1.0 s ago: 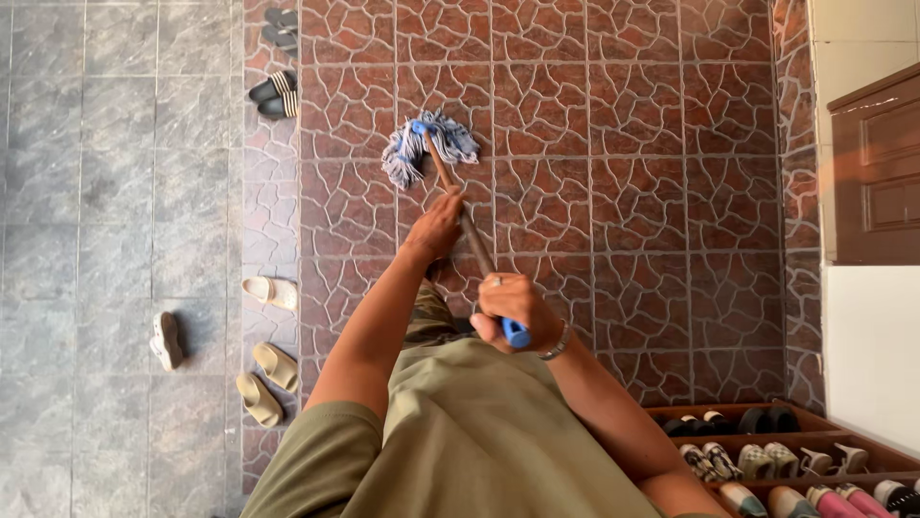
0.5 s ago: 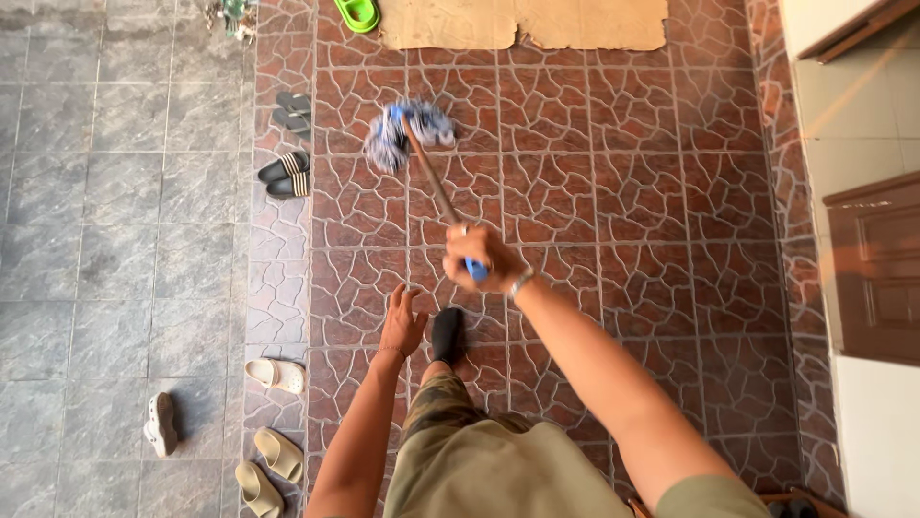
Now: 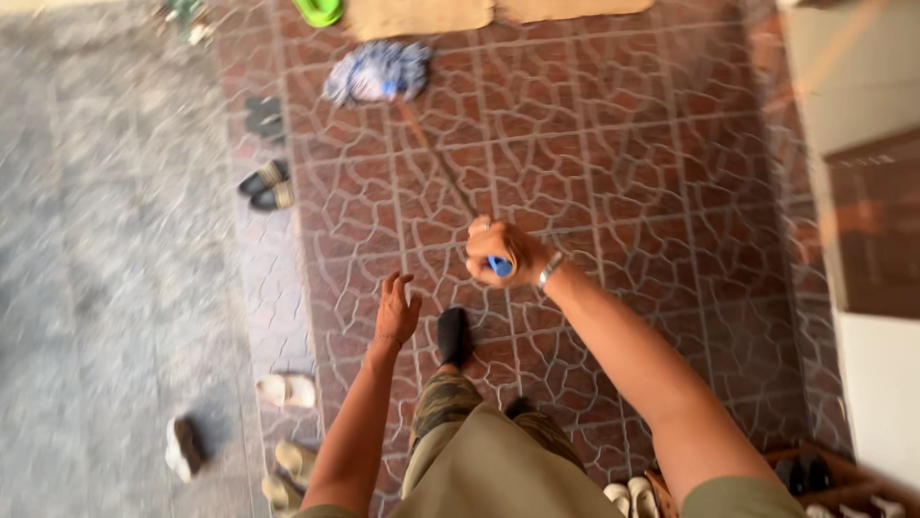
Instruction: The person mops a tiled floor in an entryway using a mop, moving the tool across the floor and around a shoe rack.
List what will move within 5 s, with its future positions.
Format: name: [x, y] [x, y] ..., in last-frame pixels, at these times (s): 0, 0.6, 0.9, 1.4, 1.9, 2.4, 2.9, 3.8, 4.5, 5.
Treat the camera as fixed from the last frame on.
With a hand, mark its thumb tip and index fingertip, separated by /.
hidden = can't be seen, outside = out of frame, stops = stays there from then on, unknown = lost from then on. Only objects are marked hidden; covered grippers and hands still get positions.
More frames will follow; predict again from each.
blue string mop with wooden handle: [434, 154] [685, 354] outside outside outside outside outside outside outside outside
left hand: [417, 298]/[409, 277] [642, 354]/[659, 340] [755, 496]/[755, 479] [771, 484]/[794, 482] [807, 371]/[824, 370] [820, 273]/[836, 267] [808, 215]/[830, 196] [919, 35]/outside outside outside
right hand: [472, 259]/[495, 264] outside outside outside outside outside outside outside outside outside

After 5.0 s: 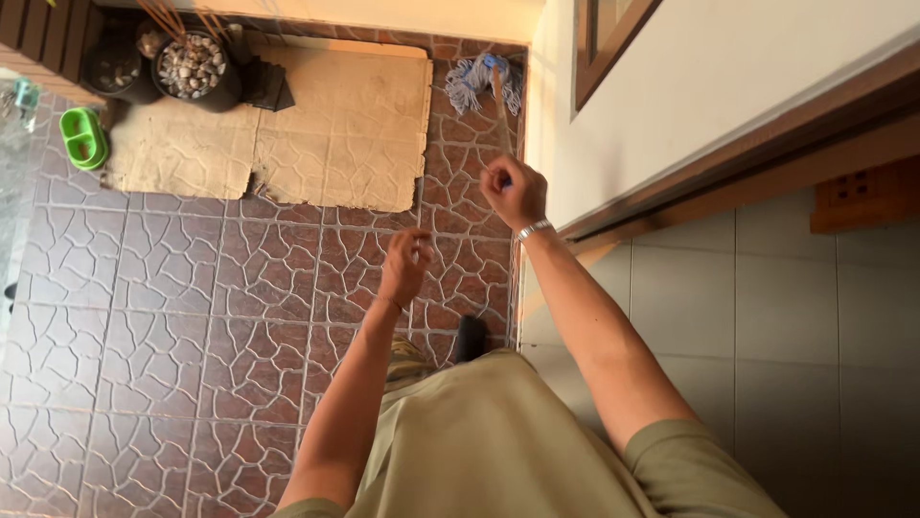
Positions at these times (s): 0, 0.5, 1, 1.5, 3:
blue string mop with wooden handle: [502, 118] [512, 151] [421, 290] outside outside
left hand: [428, 248]/[428, 233] [405, 315]/[403, 300] [354, 406]/[351, 388] [270, 487]/[252, 460] outside
right hand: [487, 176]/[494, 177] [497, 212]/[507, 218] [388, 358]/[415, 360] outside outside

